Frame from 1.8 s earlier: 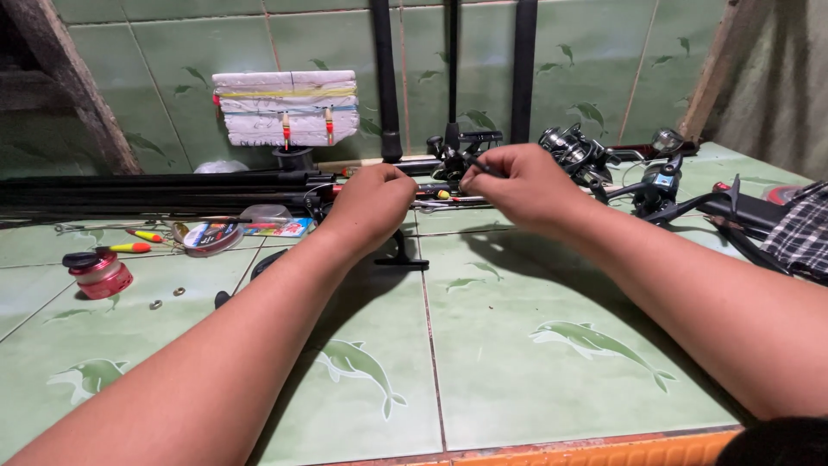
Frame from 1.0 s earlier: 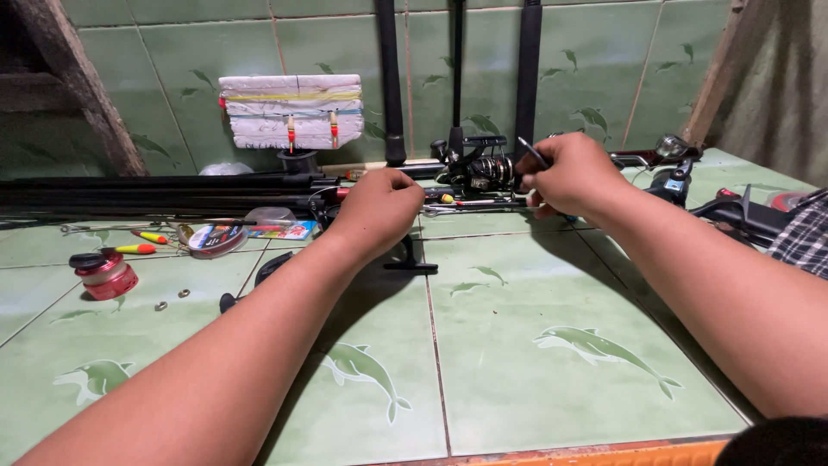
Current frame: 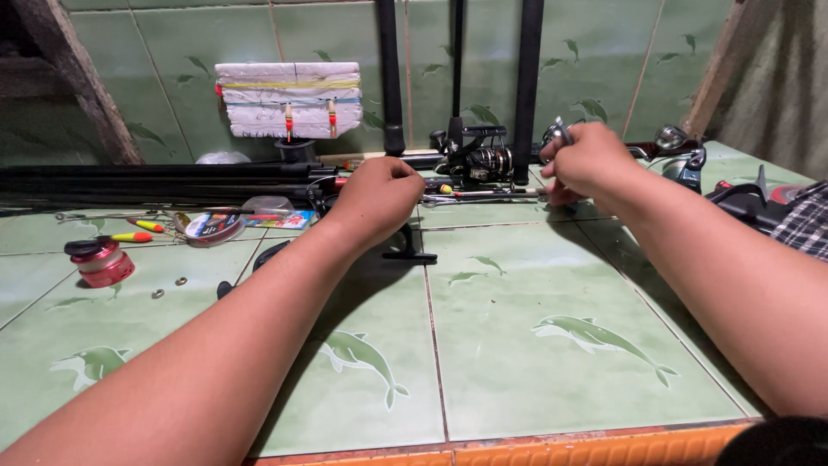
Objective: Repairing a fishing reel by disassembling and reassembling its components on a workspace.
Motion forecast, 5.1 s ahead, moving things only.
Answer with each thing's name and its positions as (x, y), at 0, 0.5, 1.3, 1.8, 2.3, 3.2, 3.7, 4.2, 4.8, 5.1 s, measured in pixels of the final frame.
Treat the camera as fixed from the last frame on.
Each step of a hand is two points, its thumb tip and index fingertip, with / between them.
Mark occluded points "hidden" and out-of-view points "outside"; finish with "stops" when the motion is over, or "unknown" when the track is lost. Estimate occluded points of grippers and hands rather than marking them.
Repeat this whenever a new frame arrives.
black spinning reel body: (405, 233) (409, 234) (413, 235) (412, 233) (415, 233) (416, 237) (421, 238) (420, 240) (422, 228) (422, 229)
small black screwdriver: (564, 135) (555, 145) (531, 168) (528, 172) (501, 178) (513, 194) (489, 157) (489, 152) (481, 191) (481, 191)
left hand: (411, 187)/(424, 186) (416, 187)/(427, 187) (420, 191)/(430, 191) (419, 188)/(429, 188) (427, 197)/(440, 192) (428, 201)/(441, 200) (451, 203)/(453, 200) (449, 192)/(450, 197) (443, 195)/(443, 193) (440, 188)/(444, 190)
right hand: (566, 159)/(547, 157) (564, 176)/(552, 167) (550, 195)/(545, 186) (533, 207)/(530, 193) (503, 204)/(498, 191) (512, 225)/(507, 215) (470, 188)/(469, 169) (469, 171)/(473, 166) (483, 186)/(476, 187) (481, 187)/(473, 187)

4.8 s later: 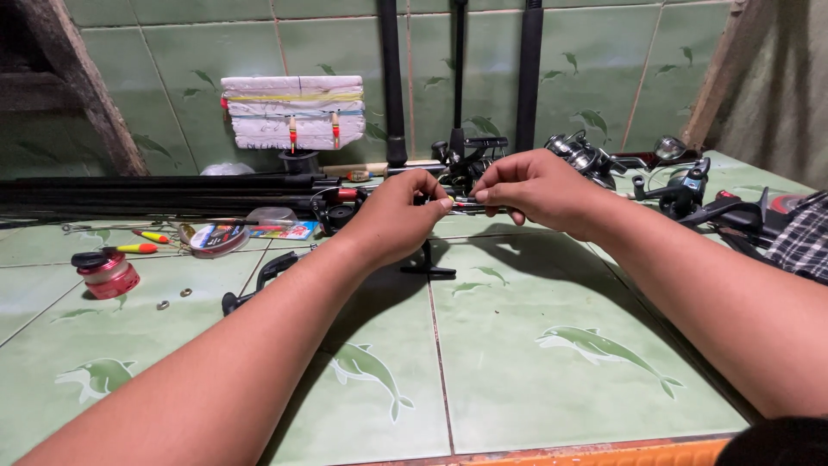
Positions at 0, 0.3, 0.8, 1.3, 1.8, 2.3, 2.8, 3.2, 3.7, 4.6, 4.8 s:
black spinning reel body: (423, 239) (424, 240) (425, 206) (423, 206) (421, 203) (422, 203) (424, 204) (426, 202) (423, 203) (416, 196) (416, 197)
left hand: (444, 206)/(445, 205) (441, 200)/(445, 202) (449, 211)/(446, 197) (451, 226)/(445, 190) (449, 222)/(446, 183) (450, 225)/(448, 186) (447, 228)/(450, 193) (440, 228)/(448, 198) (442, 228)/(449, 195) (435, 222)/(444, 188) (434, 221)/(444, 186)

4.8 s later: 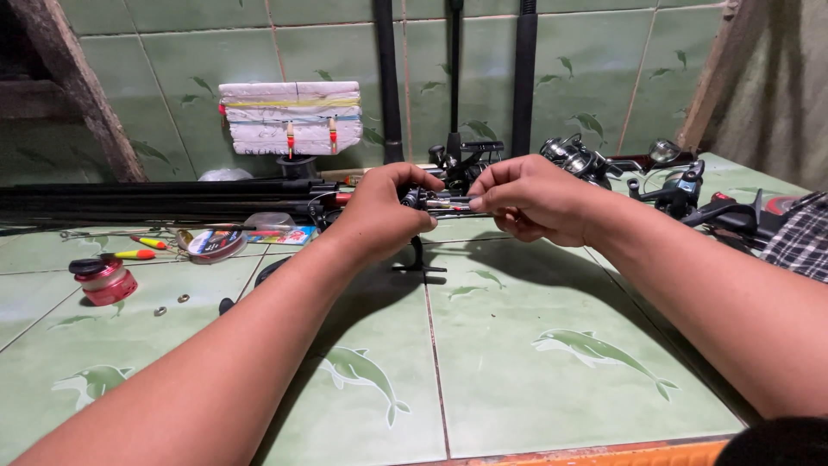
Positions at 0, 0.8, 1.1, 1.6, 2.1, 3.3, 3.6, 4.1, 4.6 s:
small black screwdriver: (471, 199) (492, 207) (487, 212) (481, 211) (486, 207) (472, 209) (468, 213) (481, 216) (467, 212)
left hand: (432, 226)/(441, 190) (412, 219)/(439, 179) (411, 215)/(438, 177) (413, 217)/(438, 179) (414, 220)/(440, 185) (415, 225)/(444, 193) stops
right hand: (480, 206)/(481, 204) (472, 199)/(476, 203) (470, 199)/(471, 209) (464, 208)/(465, 205) (465, 197)/(467, 200) (471, 206)/(476, 211) (465, 213)/(473, 216) (467, 208)/(471, 212) (474, 213)/(465, 207)

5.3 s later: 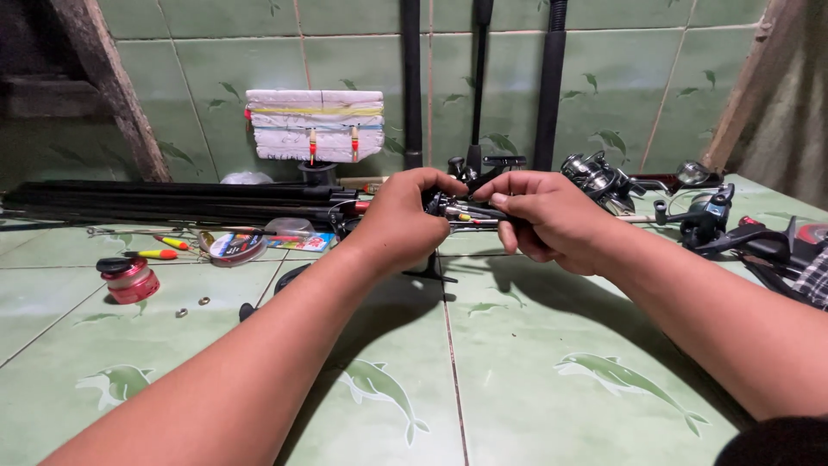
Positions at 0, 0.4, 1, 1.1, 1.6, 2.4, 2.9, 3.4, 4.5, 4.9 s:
black spinning reel body: (437, 207) (437, 205) (437, 206) (431, 204) (422, 197) (422, 192) (421, 189) (427, 194) (431, 193) (426, 189)
small black screwdriver: (489, 212) (493, 213) (489, 214) (482, 207) (491, 197) (487, 195) (482, 191) (486, 194) (498, 202) (484, 200)
left hand: (436, 228)/(466, 193) (436, 227)/(466, 195) (437, 231)/(466, 199) (432, 224)/(458, 194) (439, 224)/(455, 190) (427, 216)/(453, 179) (426, 211)/(456, 177) (428, 216)/(458, 184) (432, 216)/(464, 186) (427, 213)/(459, 180)
right hand: (501, 198)/(486, 196) (496, 199)/(483, 189) (489, 219)/(481, 197) (484, 217)/(484, 204) (492, 211)/(484, 195) (486, 202)/(486, 204) (490, 187)/(489, 208) (492, 193)/(498, 204) (492, 195)/(496, 221) (494, 206)/(488, 201)

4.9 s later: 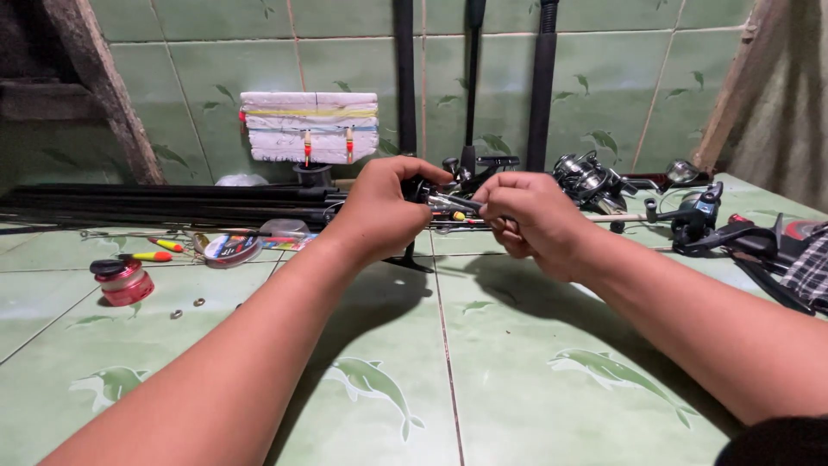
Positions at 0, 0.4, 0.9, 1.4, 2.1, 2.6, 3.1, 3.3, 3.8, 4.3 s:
black spinning reel body: (418, 193) (416, 193) (415, 194) (421, 198) (422, 210) (427, 191) (428, 181) (432, 182) (446, 185) (445, 188)
small black screwdriver: (472, 205) (493, 197) (477, 195) (486, 202) (506, 258) stops
left hand: (419, 217)/(451, 184) (422, 221)/(446, 183) (418, 219)/(450, 185) (420, 222)/(450, 192) (433, 233)/(438, 205) (447, 208)/(419, 186) (454, 191)/(418, 178) (462, 190)/(425, 176) (458, 207)/(440, 169) (453, 207)/(444, 172)
right hand: (485, 210)/(479, 205) (487, 207)/(476, 193) (481, 199)/(485, 209) (488, 194)/(489, 220) (498, 216)/(502, 222) (485, 216)/(464, 214) (467, 227)/(472, 239) (457, 234)/(491, 240) (470, 229)/(503, 237) (466, 238)/(498, 246)

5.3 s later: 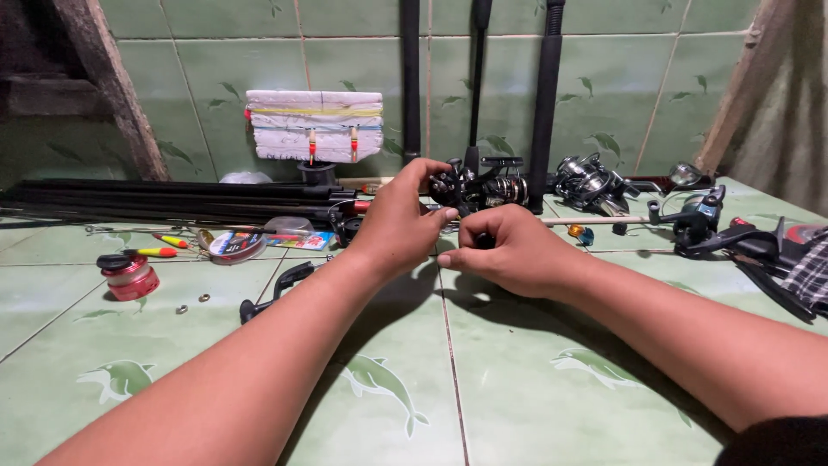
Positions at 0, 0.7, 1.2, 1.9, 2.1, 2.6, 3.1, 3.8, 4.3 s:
right hand: (447, 265)/(472, 270) (447, 285)/(448, 277) stops

